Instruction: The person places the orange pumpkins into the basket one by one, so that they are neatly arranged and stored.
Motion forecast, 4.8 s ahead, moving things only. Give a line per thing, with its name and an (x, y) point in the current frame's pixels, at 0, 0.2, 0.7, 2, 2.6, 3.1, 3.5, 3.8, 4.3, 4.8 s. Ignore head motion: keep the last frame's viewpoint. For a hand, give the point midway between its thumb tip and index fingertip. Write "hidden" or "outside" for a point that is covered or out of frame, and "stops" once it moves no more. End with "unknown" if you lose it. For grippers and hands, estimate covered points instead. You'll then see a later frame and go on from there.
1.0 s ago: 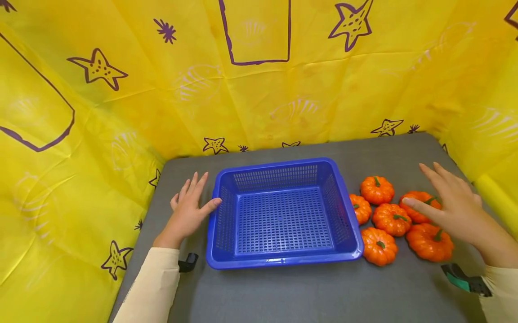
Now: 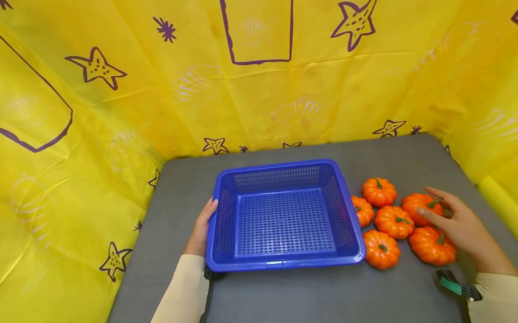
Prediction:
small orange pumpkin: (421, 209) (421, 209) (421, 208) (423, 195) (396, 191) (370, 191) (352, 194) (336, 198) (322, 198) (303, 199)
right hand: (423, 199) (421, 201) (420, 201) (422, 189) (393, 186) (366, 188) (346, 191) (332, 197) (318, 198) (297, 199)

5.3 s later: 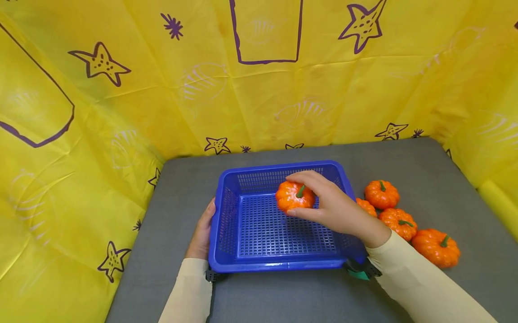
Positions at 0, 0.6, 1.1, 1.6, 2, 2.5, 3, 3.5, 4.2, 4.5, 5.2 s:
small orange pumpkin: (295, 197) (274, 195) (260, 193) (255, 190) (250, 191) (252, 196) (252, 202) stops
right hand: (285, 198) (263, 196) (248, 193) (244, 189) (239, 191) (242, 197) (242, 203) (241, 203) (241, 201) (241, 198) (242, 188)

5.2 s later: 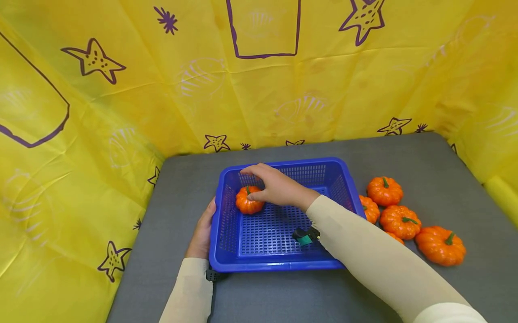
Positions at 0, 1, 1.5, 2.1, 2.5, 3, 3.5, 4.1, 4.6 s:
right hand: (241, 186) (250, 174) (266, 174) (291, 169) (306, 167) (329, 168) (354, 175) (388, 184) (420, 191)

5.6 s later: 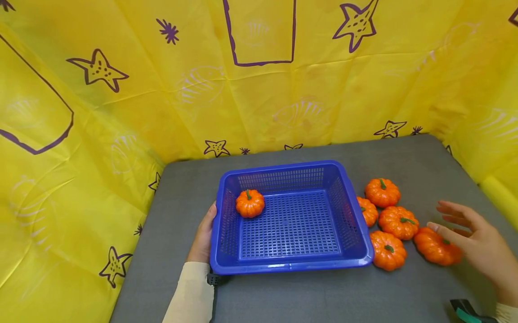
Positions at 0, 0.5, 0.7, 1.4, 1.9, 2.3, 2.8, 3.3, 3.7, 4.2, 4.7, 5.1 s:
small orange pumpkin: (438, 246) (438, 246) (438, 246) (436, 245) (439, 244) (443, 240) (442, 229) (430, 219) (417, 215) (397, 213) (382, 211) (367, 211)
right hand: (434, 213) (429, 226) (429, 227) (429, 233) (431, 232) (434, 228) (434, 219) (425, 210) (412, 208) (394, 205) (376, 206) (359, 209)

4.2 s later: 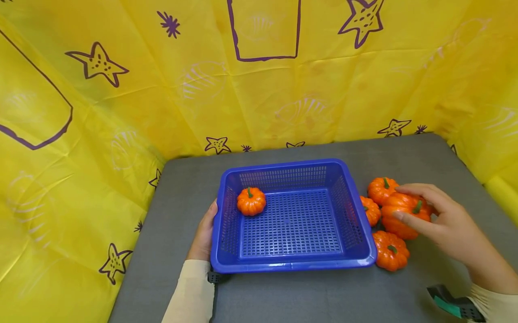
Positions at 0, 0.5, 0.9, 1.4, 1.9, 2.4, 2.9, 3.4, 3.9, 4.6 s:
small orange pumpkin: (405, 215) (390, 213) (374, 214) (353, 215) (333, 219) (312, 228) (290, 232) (272, 236) (259, 237) (248, 240)
right hand: (399, 205) (380, 206) (363, 209) (340, 211) (318, 217) (296, 226) (273, 233) (255, 235) (241, 237) (232, 238)

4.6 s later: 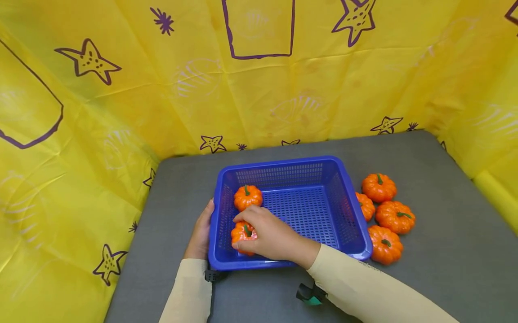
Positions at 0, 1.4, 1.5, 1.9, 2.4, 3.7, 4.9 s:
right hand: (230, 236) (236, 234) (236, 234) (236, 232) (240, 230) (277, 206) (329, 182)

